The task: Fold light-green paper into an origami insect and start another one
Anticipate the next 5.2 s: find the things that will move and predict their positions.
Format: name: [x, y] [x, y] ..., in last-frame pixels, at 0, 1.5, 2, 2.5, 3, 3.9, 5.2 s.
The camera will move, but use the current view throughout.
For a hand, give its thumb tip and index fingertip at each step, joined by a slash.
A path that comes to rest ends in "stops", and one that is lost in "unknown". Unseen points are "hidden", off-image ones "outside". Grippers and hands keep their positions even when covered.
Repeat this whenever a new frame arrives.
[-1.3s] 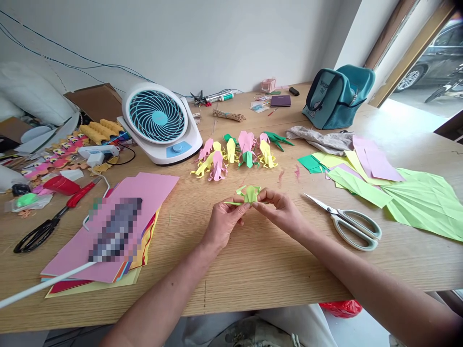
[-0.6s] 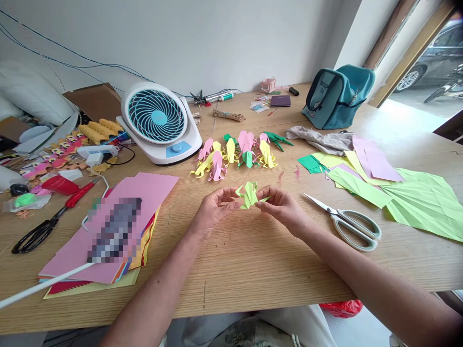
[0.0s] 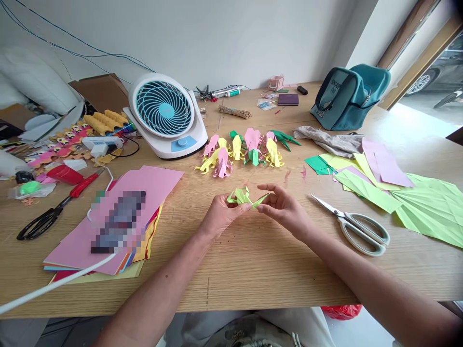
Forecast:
light-green origami insect: [242, 198] [250, 193] [250, 188] [251, 188] [253, 191] [250, 188] [248, 188]
left hand: [255, 204]/[249, 205] [263, 201]/[260, 207] [261, 198]/[258, 205] [263, 197]/[259, 208] [262, 200]/[259, 207] [264, 198]/[260, 206] [266, 198]/[259, 208]
right hand: [257, 207]/[257, 190] [260, 199]/[265, 204] [263, 199]/[268, 205] [271, 206]/[264, 208] [268, 200]/[271, 205] [271, 210]/[261, 211] [264, 205]/[267, 211]

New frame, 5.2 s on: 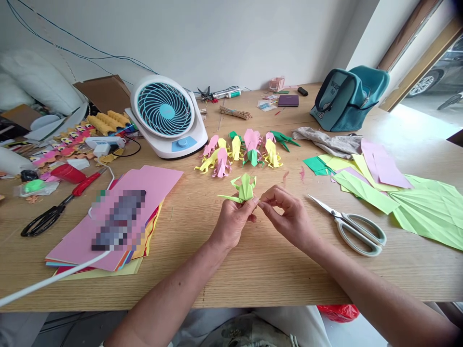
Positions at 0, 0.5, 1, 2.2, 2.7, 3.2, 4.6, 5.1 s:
light-green origami insect: [245, 188] [244, 188] [240, 187] [242, 188] [244, 190] [257, 209] [249, 192] [248, 190]
left hand: [262, 197]/[255, 207] [262, 198]/[257, 203] [259, 196]/[253, 204] [260, 197]/[255, 201] [261, 198]/[254, 202] [265, 208]/[263, 207] [261, 200]/[256, 204] [257, 198]/[251, 201]

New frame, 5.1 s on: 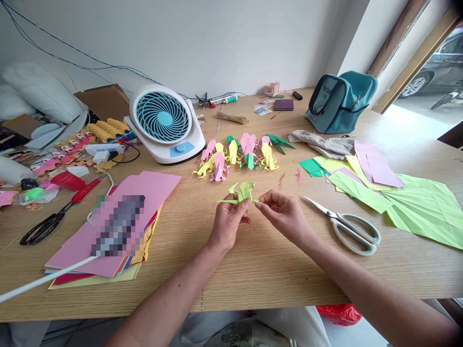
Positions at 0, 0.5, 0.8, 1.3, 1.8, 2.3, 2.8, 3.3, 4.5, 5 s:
light-green origami insect: [245, 193] [243, 192] [240, 190] [243, 192] [246, 193] [257, 191] [258, 196] [258, 196] [263, 194] [263, 197]
right hand: [255, 203]/[260, 209] [256, 203]/[261, 209] [255, 203]/[260, 212] [252, 205]/[260, 213] [251, 205]/[254, 203] [258, 197]/[260, 200] [263, 192]/[255, 203] [263, 191]/[253, 203] [252, 205]/[258, 209] [257, 198]/[258, 207]

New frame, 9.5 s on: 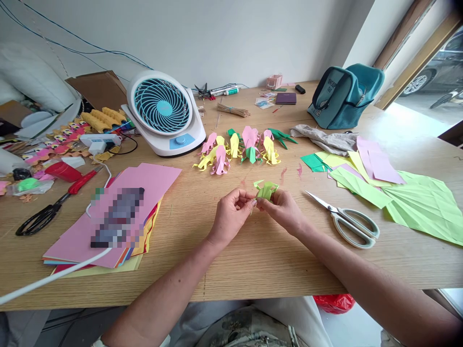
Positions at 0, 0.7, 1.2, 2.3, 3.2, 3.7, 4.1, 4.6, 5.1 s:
left hand: [258, 202]/[255, 201] [259, 201]/[252, 205] [255, 200]/[250, 204] [253, 201]/[253, 204] [248, 199]/[252, 200] [255, 196]/[251, 202] [252, 200]/[250, 204] [255, 203]/[256, 205] [252, 199]/[244, 203]
right hand: [254, 200]/[259, 206] [255, 199]/[260, 207] [255, 196]/[256, 204] [253, 201]/[258, 201] [255, 198]/[257, 202] [254, 200]/[256, 201] [252, 201]/[254, 203] [254, 199]/[259, 204] [261, 189]/[257, 198]

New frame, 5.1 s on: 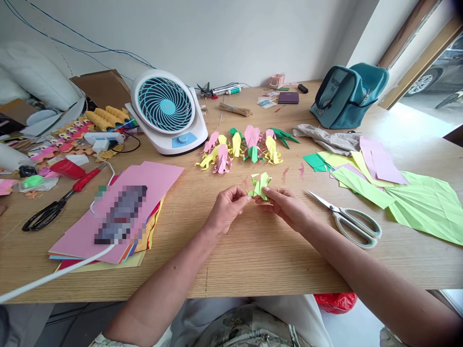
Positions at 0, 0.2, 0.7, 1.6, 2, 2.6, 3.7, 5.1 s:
light-green origami insect: [260, 186] [261, 185] [261, 186] [256, 191] [256, 199] [247, 194] [251, 192] [253, 191]
left hand: [254, 197]/[245, 201] [255, 197]/[247, 201] [254, 197]/[247, 203] [251, 193]/[247, 196] [250, 201]/[246, 201] [249, 204]/[237, 195] [249, 208]/[249, 198] [245, 201]/[246, 198]
right hand: [263, 187]/[259, 197] [263, 188]/[263, 198] [262, 189]/[264, 201] [256, 199]/[260, 205] [265, 204]/[260, 207] [270, 201]/[264, 197] [268, 204]/[263, 205] [266, 198]/[263, 197]

